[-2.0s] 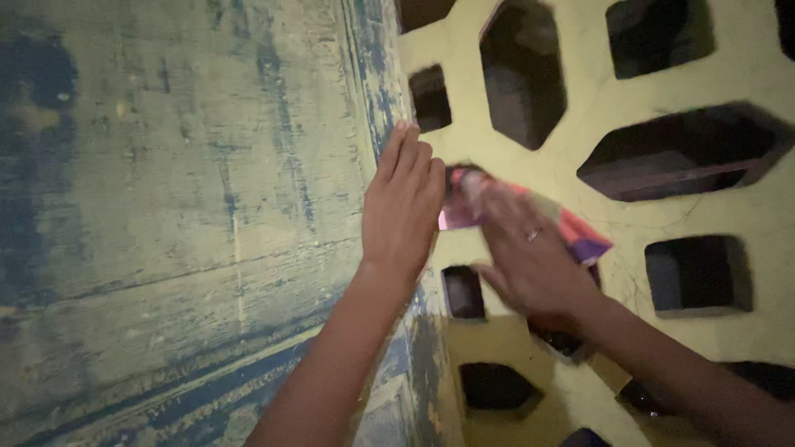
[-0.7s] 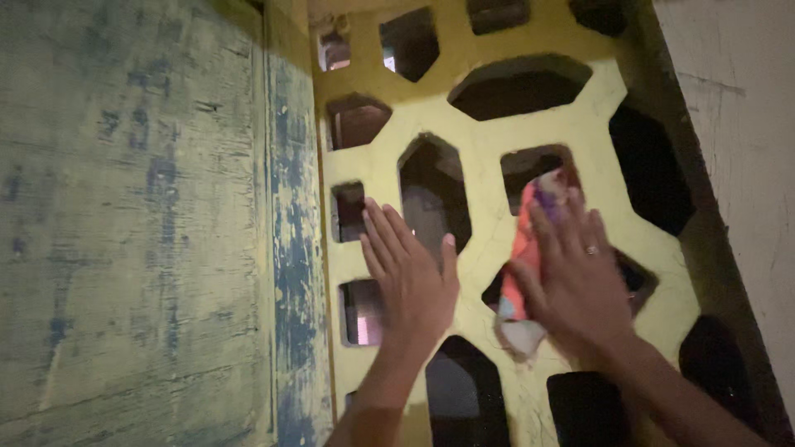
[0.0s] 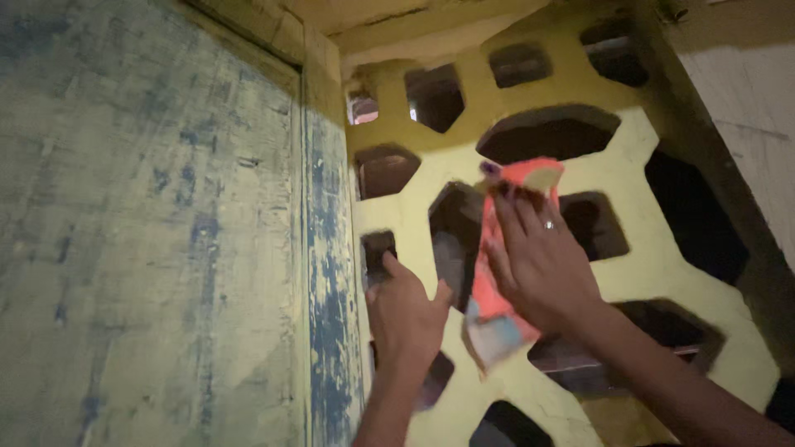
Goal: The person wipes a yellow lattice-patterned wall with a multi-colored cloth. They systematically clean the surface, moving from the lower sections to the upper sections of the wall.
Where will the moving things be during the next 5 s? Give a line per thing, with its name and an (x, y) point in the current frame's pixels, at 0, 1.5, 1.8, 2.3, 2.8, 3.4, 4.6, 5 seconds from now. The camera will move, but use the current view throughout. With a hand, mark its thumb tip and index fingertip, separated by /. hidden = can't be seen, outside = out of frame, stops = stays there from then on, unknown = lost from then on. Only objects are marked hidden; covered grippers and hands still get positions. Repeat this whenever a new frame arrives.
multi-colored orange cloth: (507, 255) (464, 193) (471, 171) (548, 154) (518, 220) (577, 204) (641, 304) (629, 298)
left hand: (444, 284)/(382, 254) (460, 252)/(426, 176) (468, 235)/(433, 166) (466, 221)/(433, 175) (450, 220)/(435, 173) (533, 241)/(513, 179) (543, 261)/(513, 210) (547, 264)/(485, 218)
right hand: (486, 247)/(501, 200) (447, 171)/(448, 130) (464, 131)/(480, 124) (533, 151)/(557, 160) (518, 209)/(496, 159) (572, 181)/(602, 143) (631, 276)/(647, 222) (610, 282)/(634, 236)

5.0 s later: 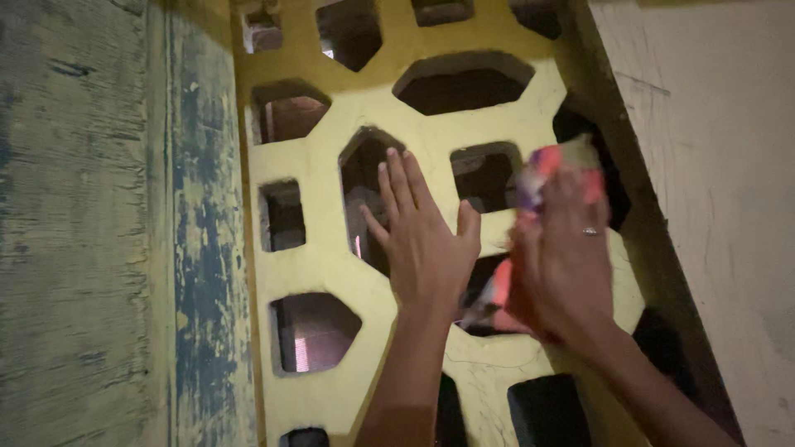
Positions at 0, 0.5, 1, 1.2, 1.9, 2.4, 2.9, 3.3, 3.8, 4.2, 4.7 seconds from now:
multi-colored orange cloth: (539, 236) (577, 284) (576, 289) (651, 269) (644, 339) (571, 301) (590, 328) (609, 370) (606, 389) (547, 392) (562, 293)
left hand: (464, 205)/(401, 156) (462, 207)/(403, 184) (464, 212)/(406, 196) (466, 210)/(401, 196) (472, 209)/(431, 245) (468, 208)/(430, 244) (472, 213)/(432, 247) (474, 214)/(435, 248) (467, 224)/(430, 247) (472, 227)/(424, 244) (457, 225)/(424, 246)
right hand: (522, 220)/(547, 174) (568, 302)/(602, 258) (594, 281)/(606, 229) (638, 269)/(677, 212) (585, 274)/(633, 224) (486, 272)/(501, 205) (545, 274)/(555, 215) (568, 331)/(594, 273) (564, 369)/(597, 309) (527, 389)/(491, 325) (523, 263)/(532, 211)

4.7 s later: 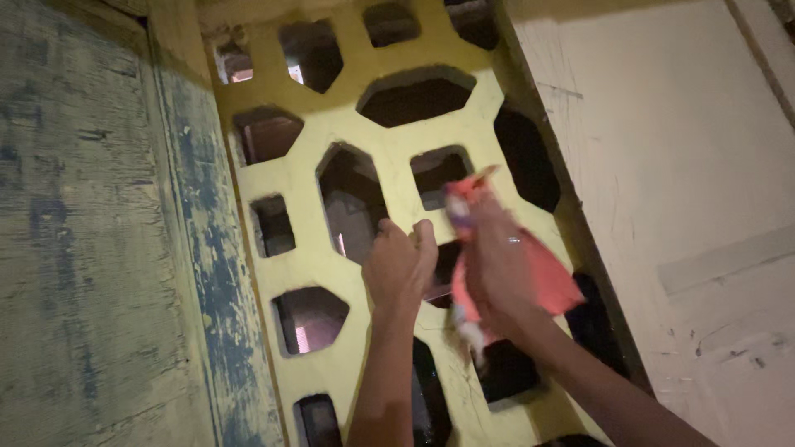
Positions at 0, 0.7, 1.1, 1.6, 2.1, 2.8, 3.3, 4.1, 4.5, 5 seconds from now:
multi-colored orange cloth: (499, 267) (508, 270) (522, 324) (532, 340) (484, 340) (439, 327) (420, 332) (419, 363) (415, 338) (434, 370)
left hand: (417, 221)/(394, 238) (416, 224)/(398, 243) (417, 228)/(395, 240) (426, 233)/(383, 230) (488, 312)/(480, 290) (449, 328)/(440, 284) (439, 325)/(408, 289) (452, 348)/(417, 320) (435, 302)/(413, 289) (454, 313)/(414, 289)
right hand: (470, 246)/(474, 206) (483, 240)/(511, 202) (515, 312)/(517, 263) (512, 334)/(508, 285) (507, 313)/(460, 317) (479, 300)/(486, 291) (476, 297)/(487, 299) (479, 296)/(488, 300) (482, 300)/(487, 300) (484, 300)/(487, 298)

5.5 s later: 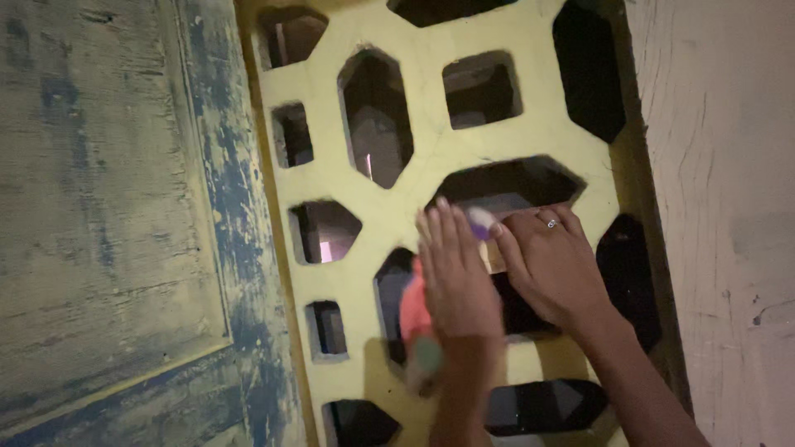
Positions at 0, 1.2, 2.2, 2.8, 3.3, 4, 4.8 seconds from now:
multi-colored orange cloth: (432, 298) (394, 254) (394, 236) (484, 256) (491, 125) (481, 14) outside
left hand: (450, 264)/(450, 207) (403, 183)/(402, 166) (448, 198)/(437, 146) (488, 164)/(509, 114) (437, 135)/(412, 89) (430, 86)/(425, 43) (443, 32)/outside
right hand: (501, 233)/(507, 236) (497, 235)/(514, 231) (484, 215)/(493, 234) (492, 237)/(505, 186) (469, 162)/(456, 119) (459, 45)/outside outside

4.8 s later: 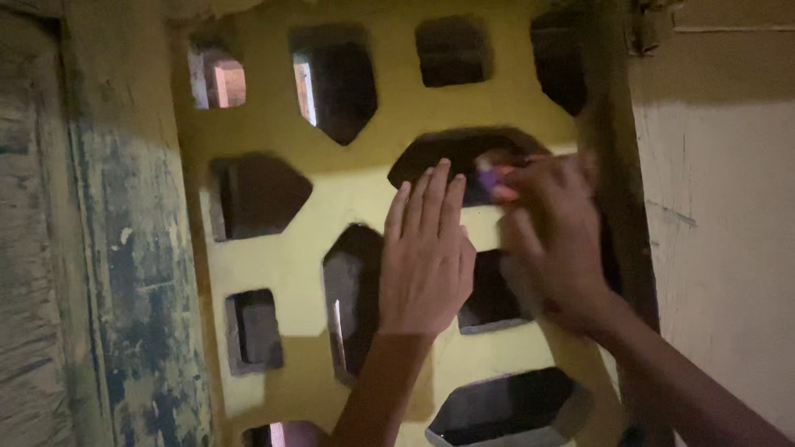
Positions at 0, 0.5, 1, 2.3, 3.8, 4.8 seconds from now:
multi-colored orange cloth: (528, 199) (555, 196) (557, 173) (728, 126) (742, 57) (710, 117)
left hand: (464, 228)/(452, 175) (472, 232)/(459, 201) (473, 230)/(451, 208) (646, 114)/(618, 32) (659, 123)/(610, 55) (642, 134)/(605, 125)
right hand: (515, 208)/(510, 177) (523, 237)/(528, 177) (525, 193)/(543, 139) (717, 114)/(718, 37) outside outside/(672, 26)

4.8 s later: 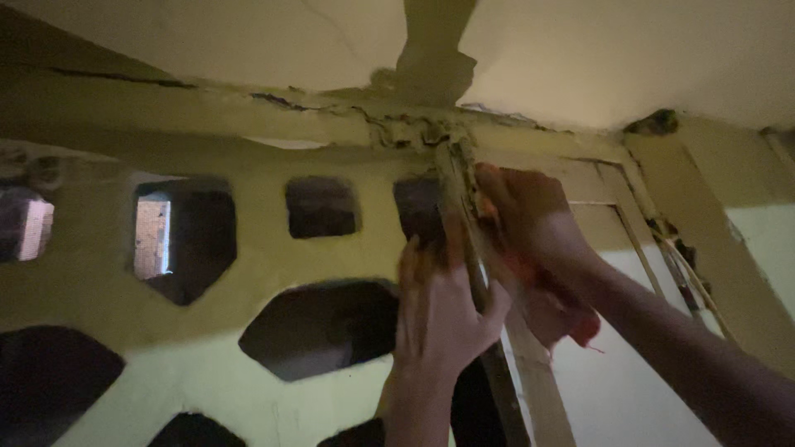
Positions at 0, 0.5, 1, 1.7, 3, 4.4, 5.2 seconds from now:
multi-colored orange cloth: (539, 273) (530, 285) (522, 286) (549, 277) (510, 220) (527, 244) (533, 219)
left hand: (493, 288)/(465, 275) (321, 338)/(332, 311) (277, 423)/(297, 383) (295, 297)/(307, 253) (471, 223)/(442, 196) (502, 241)/(472, 175) (497, 244)/(449, 192)
right hand: (482, 169)/(498, 201) (478, 197)/(481, 184) (479, 175)/(486, 186) (484, 189)/(486, 192) (485, 127)/(487, 124) (490, 210)/(481, 163) (480, 214)/(452, 169)

